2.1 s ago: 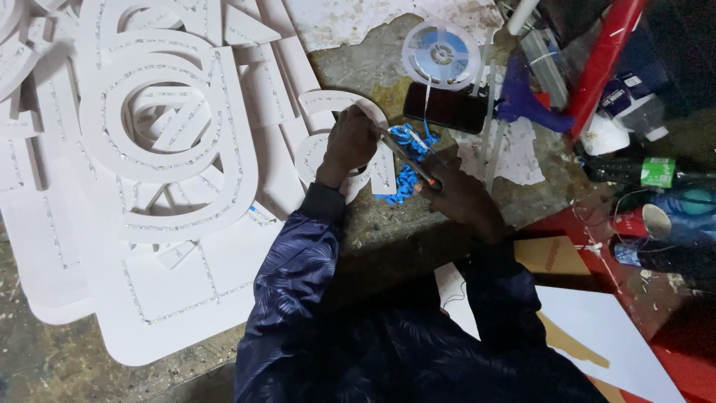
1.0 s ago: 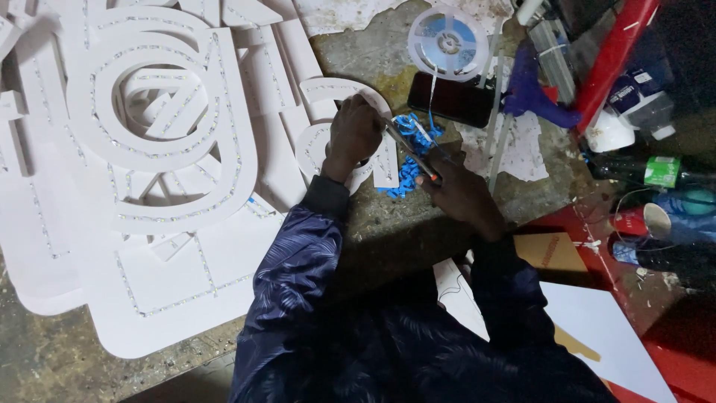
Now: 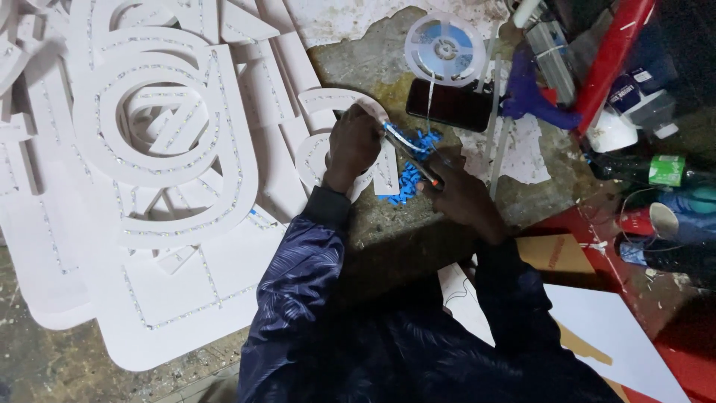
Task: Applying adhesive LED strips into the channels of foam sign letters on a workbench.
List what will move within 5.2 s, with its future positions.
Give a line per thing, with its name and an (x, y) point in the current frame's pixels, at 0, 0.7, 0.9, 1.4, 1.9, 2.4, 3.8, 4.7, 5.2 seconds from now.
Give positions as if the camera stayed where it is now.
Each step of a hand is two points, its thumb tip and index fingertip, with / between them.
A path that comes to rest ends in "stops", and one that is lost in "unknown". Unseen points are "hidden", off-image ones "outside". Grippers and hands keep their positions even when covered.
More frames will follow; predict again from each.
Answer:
white foam letter a: (347, 143) (347, 143) (347, 143) (347, 143) (347, 143) (347, 143) (345, 149) (354, 107) (210, 122)
metal snips with orange-trimmed handles: (418, 165) (446, 144) (464, 126) (479, 111) (485, 125) (494, 121) (534, 145) (477, 187) (478, 163)
LED strip: (426, 132) (436, 107) stops
left hand: (380, 132)/(379, 133) (376, 137)/(386, 130) (379, 136)/(385, 130) (377, 139)/(380, 136) (378, 140)/(378, 139) (384, 138)/(378, 133) (369, 135)/(370, 126) (363, 130)/(362, 108) (228, 128)/(219, 102)
right hand: (417, 187)/(419, 169) (421, 182)/(427, 171) (422, 180)/(428, 174) (424, 179)/(431, 183) (425, 184)/(431, 185) (425, 183)/(432, 183) (455, 190)/(468, 158) (423, 175)/(474, 153) (419, 173)/(468, 148)

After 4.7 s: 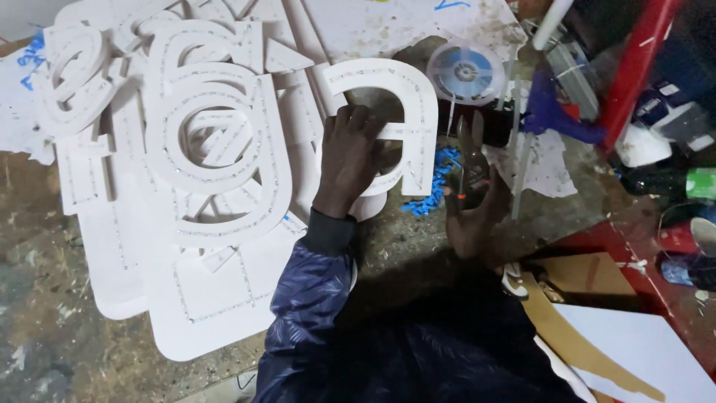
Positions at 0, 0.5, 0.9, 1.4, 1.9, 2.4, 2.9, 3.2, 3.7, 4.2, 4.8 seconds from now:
white foam letter a: (378, 125) (252, 141) (254, 148) stops
metal snips with orange-trimmed handles: (472, 170) (471, 156) (488, 151) (512, 179) (509, 184) (499, 165) stops
LED strip: (450, 121) (450, 121) (450, 121) (448, 132) (421, 124) (426, 120) (443, 125) (445, 119) (442, 123) (440, 123) (436, 125)
bunch of blue backing scraps: (436, 185) (436, 185) (436, 185) (436, 185) (436, 185) (436, 185) (436, 185) (436, 185) (436, 185) (436, 185) (401, 159)
left hand: (386, 145)/(386, 125) (267, 145)/(261, 123) (283, 142)/(287, 115) (441, 175)/(445, 145) (420, 140)/(398, 146) (412, 142)/(396, 158) (404, 133)/(388, 156) (360, 117)/(342, 141) (429, 152)/(440, 135) (403, 132)/(408, 132) (388, 160)/(398, 144)
right hand: (444, 188)/(494, 167) (440, 187)/(487, 162) (439, 187)/(484, 158) (459, 210)/(493, 177) (458, 211)/(492, 180) (419, 154)/(421, 128) (430, 143)/(430, 144) (472, 134)/(466, 133) (463, 135)/(457, 133) (469, 130)/(461, 131) (467, 141)/(473, 131)

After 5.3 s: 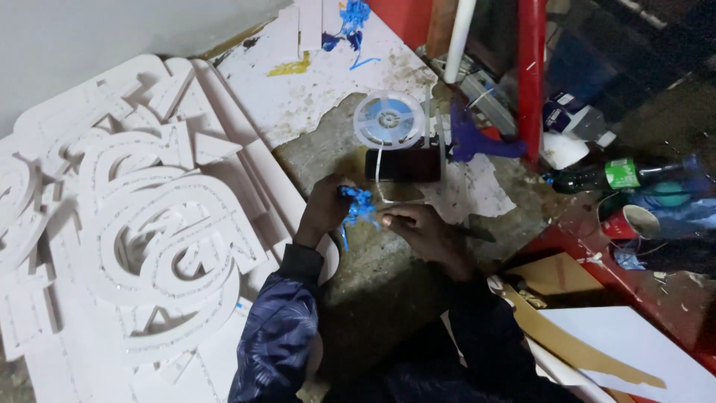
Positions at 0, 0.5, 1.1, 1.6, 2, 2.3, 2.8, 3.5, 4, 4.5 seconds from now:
bunch of blue backing scraps: (358, 206) (401, 140) (346, 30) (349, 11) (334, 25) (339, 33) (333, 46) (330, 55) (330, 105) (312, 138)
left hand: (352, 194)/(358, 185) (379, 136)/(373, 90) (346, 79)/(328, 68) (339, 66)/(323, 41) (335, 75)/(319, 51) (337, 73)/(320, 51) (326, 79)/(305, 47) (320, 56)/(326, 52) (314, 85)/(329, 85) (321, 126)/(345, 132)
right hand: (381, 217)/(374, 211) (400, 133)/(403, 119) (351, 38)/(343, 22) (336, 45)/(333, 10) (336, 39)/(332, 34) (333, 43)/(343, 6) (340, 59)/(328, 50) (320, 58)/(324, 71) (318, 79)/(323, 87) (301, 112)/(312, 129)

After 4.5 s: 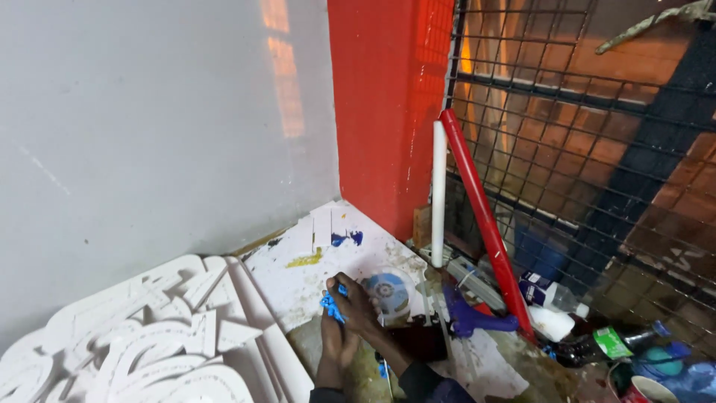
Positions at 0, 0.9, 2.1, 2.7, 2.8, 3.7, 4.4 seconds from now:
bunch of blue backing scraps: (333, 303) (345, 368) outside outside outside outside outside
left hand: (339, 294)/(359, 299) (330, 325)/(343, 333) (343, 394)/(368, 378) outside outside outside outside
right hand: (329, 281)/(335, 295) (384, 363)/(373, 352) (364, 370)/(359, 379) outside outside/(351, 397) outside outside

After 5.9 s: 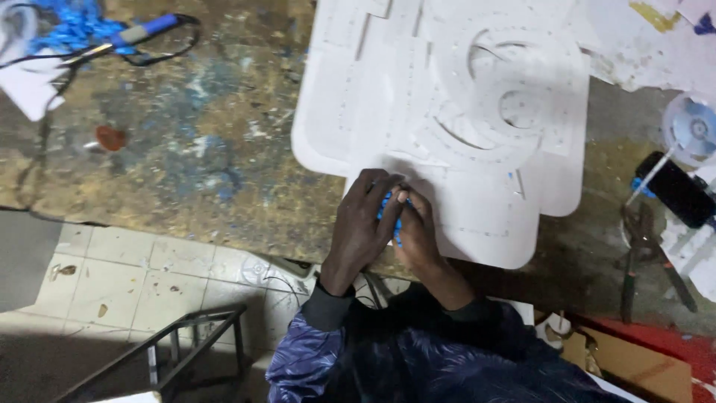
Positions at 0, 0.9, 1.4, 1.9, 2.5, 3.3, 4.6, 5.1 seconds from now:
bunch of blue backing scraps: (390, 215) (234, 173) (225, 156) (163, 119) (108, 102) (108, 105) (132, 108) (133, 106)
long tangle of blue backing scraps: (73, 28) (73, 28) (73, 28) (73, 28) (78, 3) outside outside outside
left hand: (406, 194)/(405, 178) (230, 148)/(248, 152) (224, 142)/(219, 127) (144, 122)/(128, 87) (53, 34)/(45, 4) (79, 5)/outside (35, 9)/outside outside
right hand: (395, 191)/(392, 203) (236, 175)/(246, 180) (218, 173)/(230, 174) (164, 139)/(174, 145) (102, 80)/(111, 84) (102, 79)/(108, 81) (128, 86)/(139, 92) (132, 84)/(143, 90)

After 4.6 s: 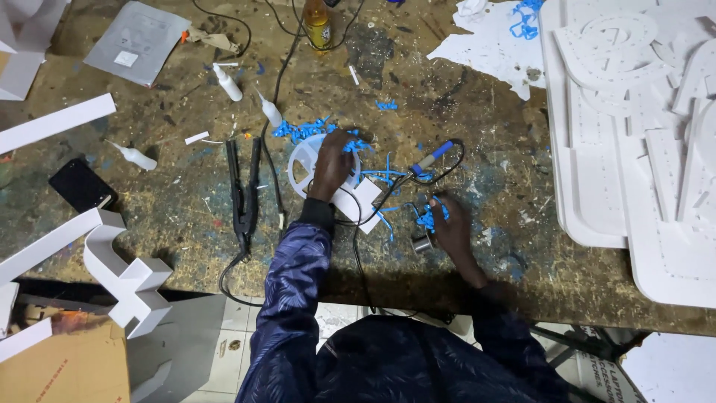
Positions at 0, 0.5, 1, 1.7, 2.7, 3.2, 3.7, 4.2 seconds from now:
bunch of blue backing scraps: (432, 216) (430, 214) (432, 214) (435, 216) (433, 214) (457, 198) (505, 208) (532, 178)
long tangle of blue backing scraps: (324, 133) (322, 120) (369, 115) (394, 138) (383, 156) (435, 156) hidden hidden
left hand: (349, 154)/(359, 140) (344, 135)/(323, 114) (376, 114)/(371, 97) (392, 124)/(403, 106) (386, 161)/(393, 143) (448, 174)/(452, 161) (492, 238)/(516, 199) (520, 193)/(521, 175)
right hand: (433, 201)/(431, 202) (434, 198)/(431, 200) (430, 197)/(429, 198) (433, 198)/(433, 199) (433, 197)/(431, 199) (477, 187)/(464, 190) (484, 190)/(475, 197) (529, 176)/(533, 173)

